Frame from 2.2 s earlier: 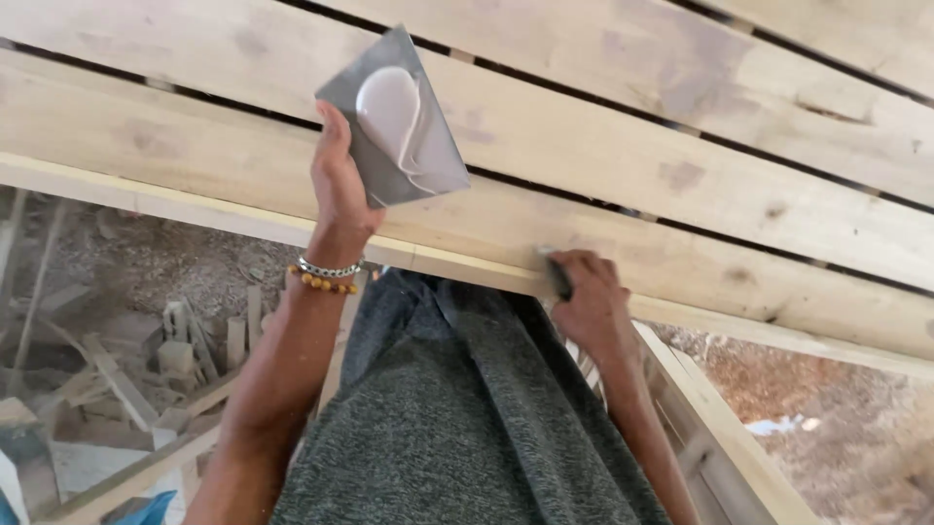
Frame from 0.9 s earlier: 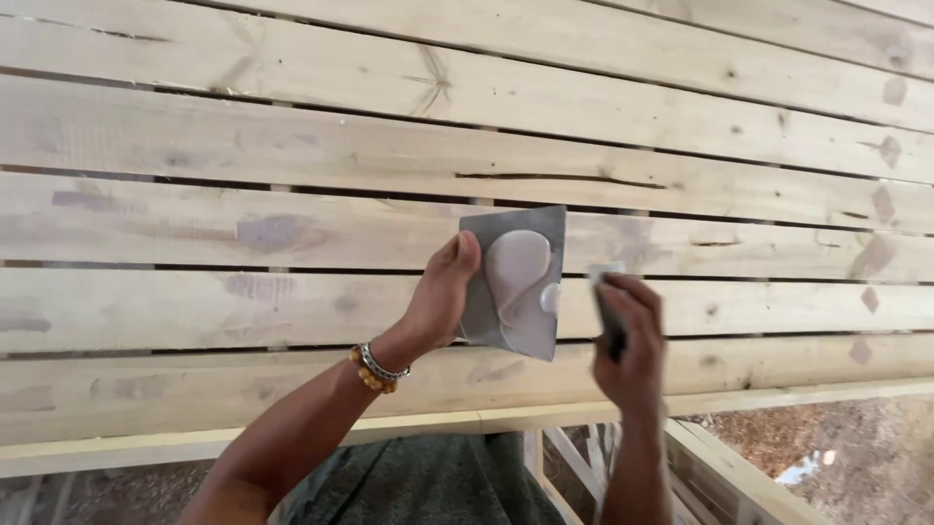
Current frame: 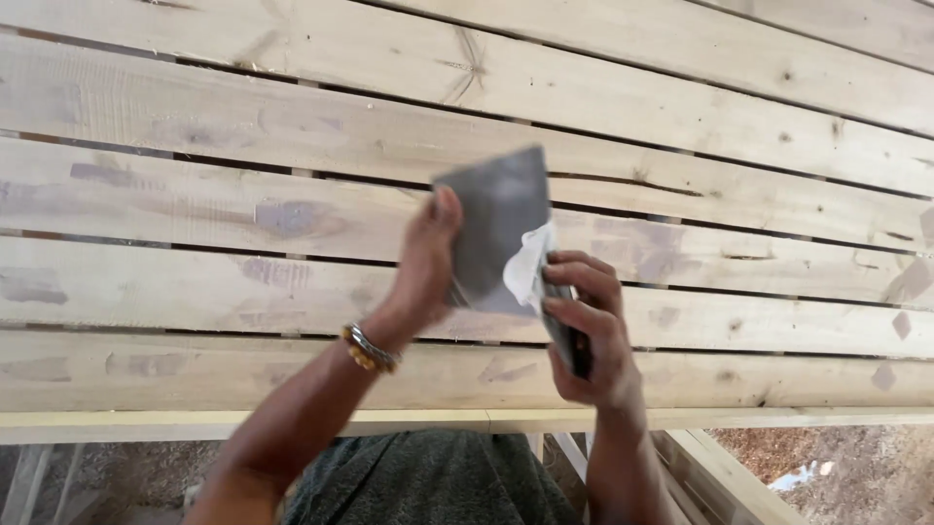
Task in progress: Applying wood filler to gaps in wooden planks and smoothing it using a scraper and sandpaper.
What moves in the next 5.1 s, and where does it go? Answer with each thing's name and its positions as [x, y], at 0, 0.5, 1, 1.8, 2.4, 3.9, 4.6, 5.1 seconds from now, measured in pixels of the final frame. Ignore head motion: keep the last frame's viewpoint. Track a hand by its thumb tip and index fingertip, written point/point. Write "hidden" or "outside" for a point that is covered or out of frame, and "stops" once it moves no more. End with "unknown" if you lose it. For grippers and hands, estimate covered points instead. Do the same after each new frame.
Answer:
wide metal putty blade: [496, 227] [455, 239] [364, 154] [522, 128] [514, 112] [543, 94] [463, 102] [442, 132]
small black-handled scraper: [560, 309] [505, 259] [505, 182] [565, 198] [632, 192] [685, 206] [588, 176] [557, 191]
left hand: [439, 189]/[469, 189] [438, 195]/[455, 207] [308, 122]/[346, 126] [500, 94]/[498, 123] [493, 71]/[480, 106] [520, 75]/[512, 106] [429, 90]/[431, 123] [409, 108]/[410, 144]
right hand: [551, 314]/[555, 308] [521, 303]/[475, 277] [503, 216]/[488, 167] [559, 238]/[542, 197] [625, 227]/[619, 179] [691, 234]/[679, 193] [578, 217]/[569, 174] [564, 218]/[547, 175]

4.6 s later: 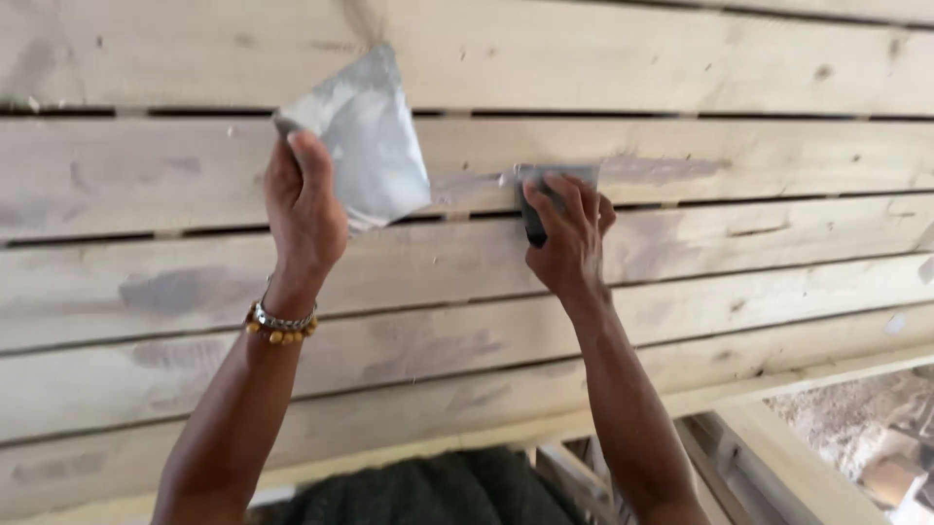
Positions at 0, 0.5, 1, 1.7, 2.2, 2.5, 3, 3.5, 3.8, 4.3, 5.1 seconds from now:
wide metal putty blade: [358, 143] [341, 178] [529, 213] [303, 174] [118, 236] [360, 265] [408, 205] [273, 174] [273, 214] [434, 253] [643, 261]
small black-handled scraper: [555, 195] [511, 236] [624, 226] [544, 186] [309, 195] [406, 347] [469, 256] [491, 173] [542, 187] [726, 171] [800, 245]
left hand: [297, 145]/[320, 177] [281, 162]/[303, 197] [479, 150]/[516, 157] [193, 132]/[283, 105] outside/[77, 194] [272, 234]/[334, 213] [372, 165]/[397, 187] [175, 151]/[240, 128] [192, 185]/[249, 150] [371, 244]/[409, 211] [621, 254]/[623, 231]
right hand: [546, 246]/[529, 200] [525, 265]/[494, 222] [636, 261]/[617, 209] [548, 173]/[539, 162] [332, 217]/[297, 162] [431, 366]/[377, 343] [503, 310]/[441, 276] [514, 221]/[469, 172] [576, 226]/[534, 179] [730, 209]/[716, 162] [792, 272]/[784, 244]

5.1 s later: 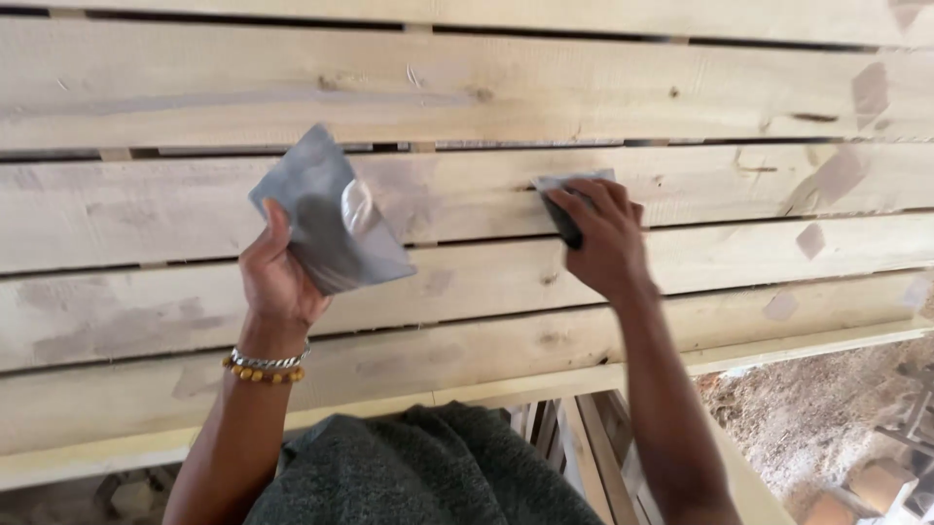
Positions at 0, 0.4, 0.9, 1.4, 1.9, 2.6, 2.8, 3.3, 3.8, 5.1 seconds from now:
wide metal putty blade: [330, 214] [437, 218] [427, 130] [341, 184] [457, 315] [393, 247] [394, 261] [330, 249] [329, 266] [358, 339]
small black-handled scraper: [572, 201] [556, 224] [580, 199] [542, 194] [501, 367] [558, 211] [583, 219] [532, 202] [545, 306] [569, 371]
left hand: [261, 200]/[308, 176] [392, 193]/[392, 220] [377, 116]/[382, 144] [288, 168]/[316, 186] [411, 278]/[449, 276] [341, 241]/[359, 207] [345, 249]/[368, 229] [276, 230]/[310, 218] [277, 245]/[314, 227] [305, 352]/[326, 311]
right hand: [573, 236]/[548, 198] [565, 266]/[542, 213] [580, 247]/[557, 207] [546, 219]/[544, 176] [493, 378]/[480, 361] [557, 248]/[534, 207] [579, 261]/[560, 212] [544, 229]/[541, 187] [534, 351]/[527, 302] [566, 406]/[556, 370]

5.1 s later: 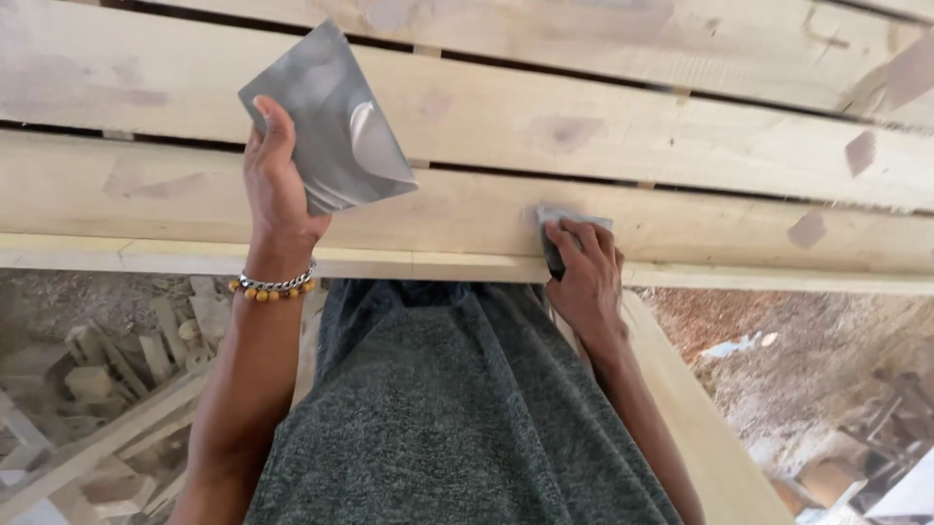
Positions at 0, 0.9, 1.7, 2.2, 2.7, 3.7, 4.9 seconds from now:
wide metal putty blade: [328, 124] [197, 140] [484, 225] [490, 189] [487, 266] [613, 249] [538, 380]
small black-handled scraper: [569, 236] [458, 236] [601, 266] [662, 243] [651, 237] [722, 222] [606, 239]
left hand: [258, 103]/[294, 85] [101, 115]/[175, 97] [437, 171]/[484, 175] [434, 179]/[461, 139] [442, 285]/[457, 238] [566, 241]/[589, 218] [514, 418]/[513, 371]
right hand: [559, 277]/[555, 231] [468, 267]/[449, 223] [603, 300]/[575, 264] [691, 281]/[640, 260] [681, 265]/[632, 263] [755, 228]/[708, 245] [677, 225]/[635, 267]

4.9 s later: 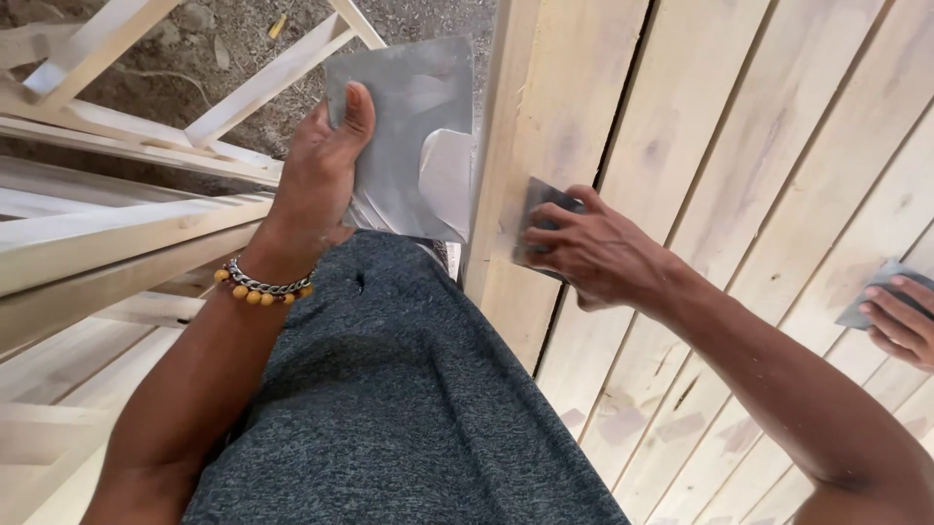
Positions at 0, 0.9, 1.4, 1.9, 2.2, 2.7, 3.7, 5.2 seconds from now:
wide metal putty blade: [406, 141] [434, 173] [541, 260] [627, 288] [815, 169] [823, 169] [773, 158] [801, 71]
small black-handled scraper: [549, 227] [538, 260] [582, 343] [617, 348] [638, 305] [660, 304] [790, 294] [925, 102]
left hand: [350, 86]/[391, 104] [393, 125]/[426, 139] [521, 201]/[548, 223] [647, 263]/[606, 268] [869, 124]/[813, 142] [904, 131]/[825, 151] [858, 117]/[786, 122] [863, 3]/[792, 53]
right hand: [582, 294]/[514, 268] [554, 301]/[503, 291] [581, 368]/[600, 325] [575, 384]/[614, 341] [600, 310]/[648, 287] [628, 315]/[677, 289] [766, 303]/[824, 285] [873, 132]/outside

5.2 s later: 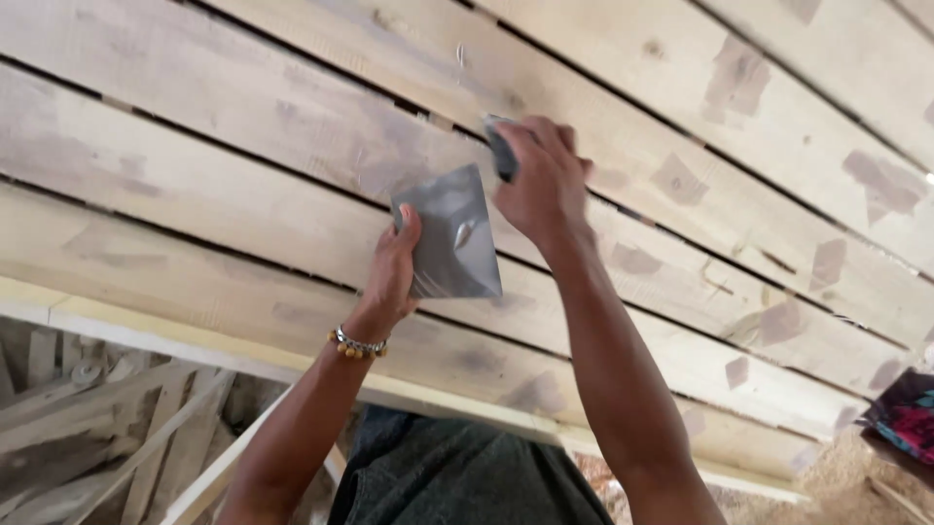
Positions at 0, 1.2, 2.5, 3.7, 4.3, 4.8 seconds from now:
wide metal putty blade: [450, 236] [690, 326] [642, 280] [744, 233] [684, 249] [675, 267]
small black-handled scraper: [505, 144] [710, 373] [716, 310] [816, 284] [841, 302] [762, 278]
left hand: [410, 211]/[437, 219] [695, 310]/[661, 322] [636, 251]/[629, 249] [764, 208]/[728, 202] [685, 220]/[661, 238] [668, 231]/[667, 234]
right hand: [516, 191]/[498, 134] [688, 400]/[700, 363] [721, 345]/[715, 297] [780, 309]/[810, 268] [830, 320]/[840, 284] [765, 306]/[764, 254]

